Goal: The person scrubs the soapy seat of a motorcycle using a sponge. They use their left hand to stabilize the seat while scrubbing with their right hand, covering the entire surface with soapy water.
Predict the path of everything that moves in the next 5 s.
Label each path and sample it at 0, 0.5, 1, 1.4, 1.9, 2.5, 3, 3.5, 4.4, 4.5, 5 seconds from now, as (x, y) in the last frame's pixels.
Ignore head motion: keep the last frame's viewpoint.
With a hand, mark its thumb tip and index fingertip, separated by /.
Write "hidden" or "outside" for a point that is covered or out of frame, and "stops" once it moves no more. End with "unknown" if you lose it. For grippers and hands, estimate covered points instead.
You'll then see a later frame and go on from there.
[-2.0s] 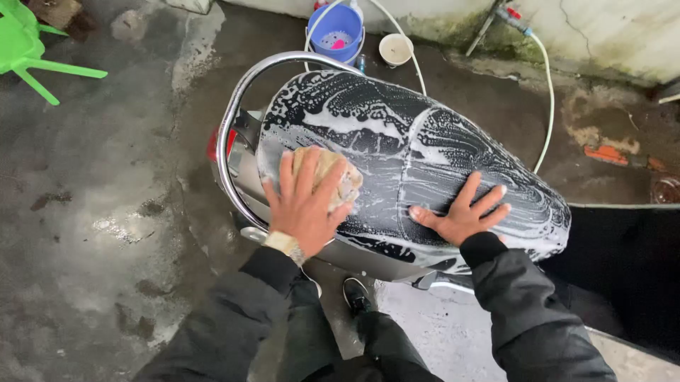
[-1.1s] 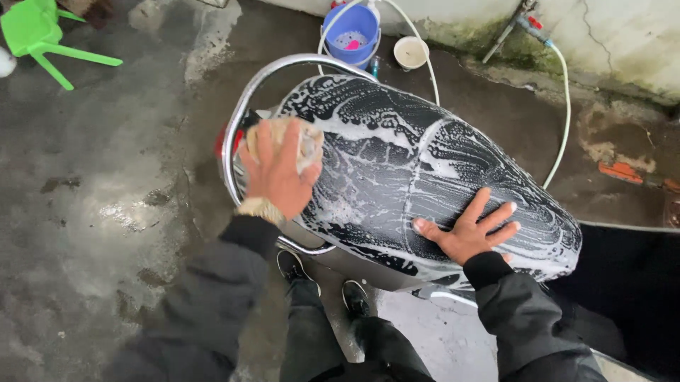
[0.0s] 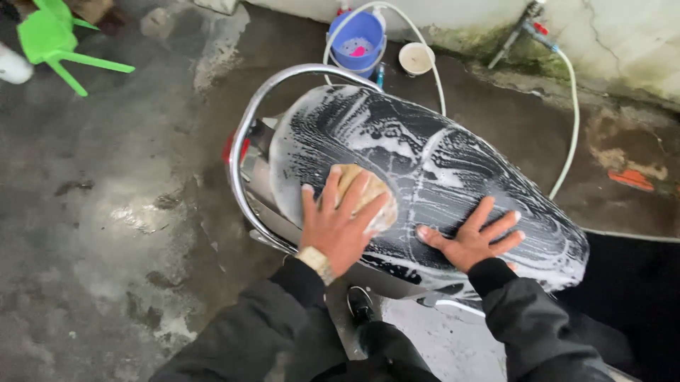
yellowish sponge: (359, 197) (319, 201) (313, 208) (311, 209) (288, 197) (320, 99) (371, 213) (392, 239) (459, 277) (468, 281) (454, 274)
left hand: (370, 232)/(387, 196) (331, 226)/(338, 198) (326, 236)/(335, 205) (320, 235)/(334, 206) (318, 221)/(308, 184) (342, 116)/(334, 90) (374, 243)/(397, 216) (388, 268)/(417, 251) (473, 298)/(495, 294) (485, 296)/(483, 300) (443, 292)/(475, 290)
right hand: (419, 230)/(490, 199) (422, 229)/(493, 202) (419, 228)/(491, 200) (419, 229)/(490, 203) (422, 230)/(490, 201) (417, 231)/(490, 204) (429, 220)/(491, 200) (434, 217)/(489, 202) (480, 235)/(528, 202) stops

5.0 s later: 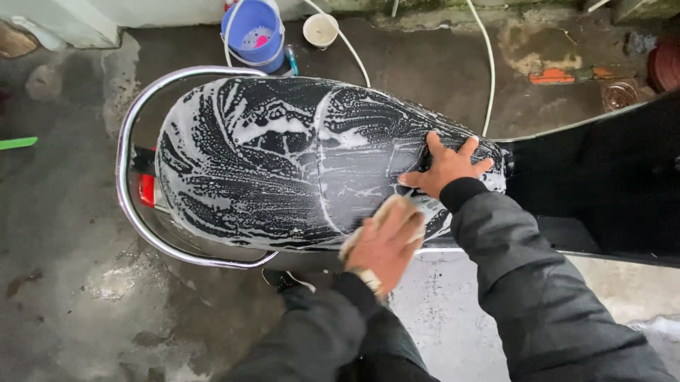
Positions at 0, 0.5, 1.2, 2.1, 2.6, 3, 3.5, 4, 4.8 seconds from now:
yellowish sponge: (385, 228) (350, 224) (376, 206) (473, 188) (439, 223) (435, 228) (475, 169) (482, 147) (455, 145)
left hand: (379, 248)/(407, 235) (363, 245)/(383, 228) (391, 236)/(404, 202) (350, 204)/(281, 154) (359, 196)/(280, 150) (367, 205)/(283, 153) (362, 195)/(280, 147) stops
right hand: (401, 181)/(435, 135) (399, 181)/(435, 133) (410, 171)/(431, 131) (461, 193)/(493, 181) (422, 215)/(453, 211) (423, 231)/(438, 220) (450, 177)/(491, 162) (478, 152)/(502, 148) (430, 160)/(459, 134)

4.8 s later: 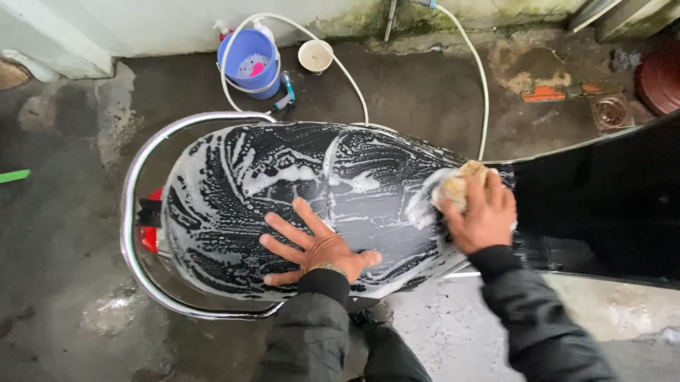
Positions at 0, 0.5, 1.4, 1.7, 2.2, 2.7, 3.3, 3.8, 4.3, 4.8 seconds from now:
yellowish sponge: (464, 186) (483, 172) (382, 154) (357, 141) (343, 124) (270, 141) (216, 143) (332, 123) (456, 168) (455, 185)
left hand: (376, 249)/(291, 204) (369, 244)/(292, 201) (376, 243)/(290, 199) (380, 242)/(292, 199) (354, 214)/(279, 193) (334, 216)/(293, 190) (317, 235)/(293, 207) (380, 249)/(292, 202) (377, 250)/(294, 203) (374, 248)/(295, 201)
right hand: (440, 200)/(468, 175) (476, 179)/(495, 163) (364, 174)/(377, 146) (348, 162)/(362, 128) (339, 136)/(349, 109) (272, 172)/(257, 135) (205, 173)/(200, 141) (323, 132)/(336, 108) (443, 168)/(466, 168) (444, 209)/(457, 173)

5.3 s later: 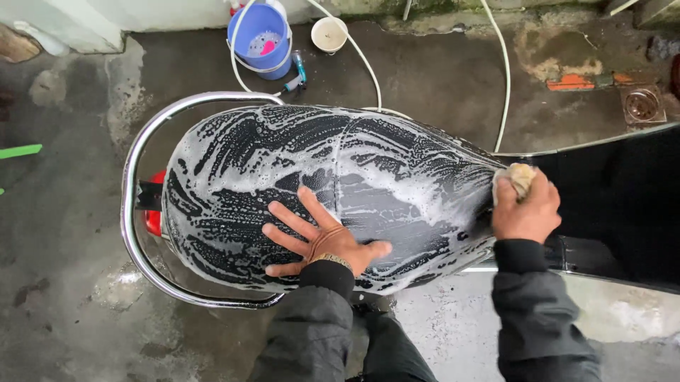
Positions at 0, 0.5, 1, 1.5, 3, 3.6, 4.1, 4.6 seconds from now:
yellowish sponge: (517, 181) (471, 206) (516, 231) (488, 250) (501, 168) (479, 157) (412, 158) (417, 132)
left hand: (394, 249)/(296, 194) (374, 221)/(296, 192) (379, 227)/(298, 193) (389, 238)/(300, 197) (385, 243)/(298, 192) stops
right hand: (504, 181)/(532, 172) (450, 227)/(472, 203) (490, 227)/(529, 228) (466, 249)/(492, 248) (485, 173)/(522, 162) (455, 163)/(488, 145) (391, 179)/(406, 152) (396, 144)/(429, 119)

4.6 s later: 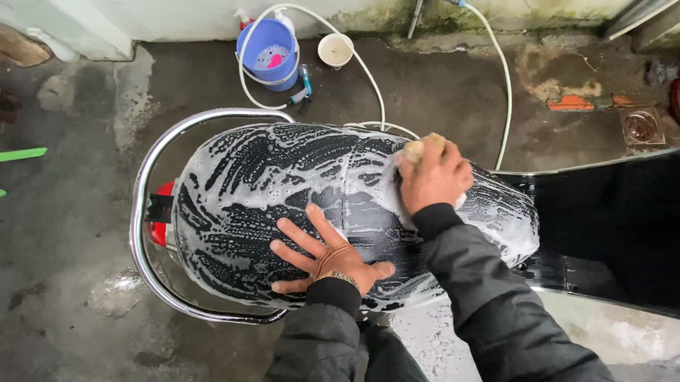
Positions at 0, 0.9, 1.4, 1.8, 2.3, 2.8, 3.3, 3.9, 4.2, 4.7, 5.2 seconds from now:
yellowish sponge: (422, 152) (346, 126) (234, 154) (228, 128) (319, 126) (405, 150) (491, 184) (520, 201) (525, 226) (510, 226) (491, 186)
left hand: (388, 259)/(303, 208) (397, 265)/(305, 211) (369, 239)/(307, 218) (335, 221)/(297, 213) (394, 267)/(304, 213) stops
right hand: (401, 162)/(434, 140) (327, 144)/(342, 115) (230, 188)/(219, 154) (211, 151)/(224, 114) (309, 142)/(309, 112) (394, 175)/(404, 148) (477, 187)/(507, 172) (508, 197)/(536, 198) (457, 238)/(476, 221) (480, 227)/(511, 220) (474, 187)/(502, 174)

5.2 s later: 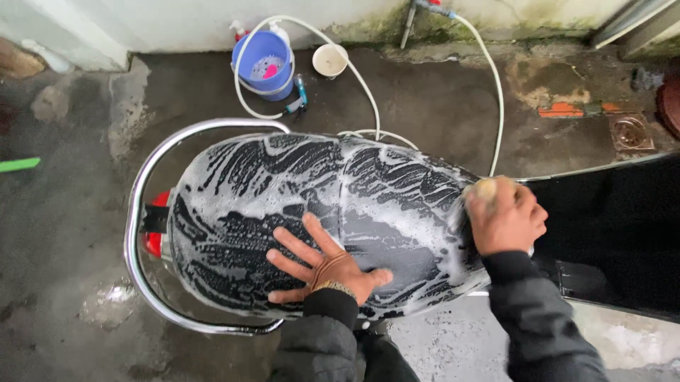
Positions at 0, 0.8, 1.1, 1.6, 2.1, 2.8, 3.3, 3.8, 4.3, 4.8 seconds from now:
yellowish sponge: (488, 194) (344, 157) (255, 164) (215, 164) (389, 156) (450, 208) (489, 206) (471, 222) (271, 254) (218, 242)
left hand: (394, 275)/(303, 220) (396, 277)/(301, 223) (362, 245)/(307, 229) (322, 246)/(301, 218) (395, 278)/(307, 221) (397, 277)/(305, 219) (394, 277)/(305, 219) (376, 266)/(301, 222) (285, 283)/(268, 243) (256, 273)/(241, 236)
right hand: (470, 196)/(498, 183) (330, 182)/(336, 151) (252, 194)/(243, 167) (211, 196)/(200, 170) (372, 169)/(395, 142) (433, 238)/(440, 208) (477, 225)/(505, 198) (439, 231)/(472, 204) (268, 279)/(287, 235) (272, 283)/(331, 225)

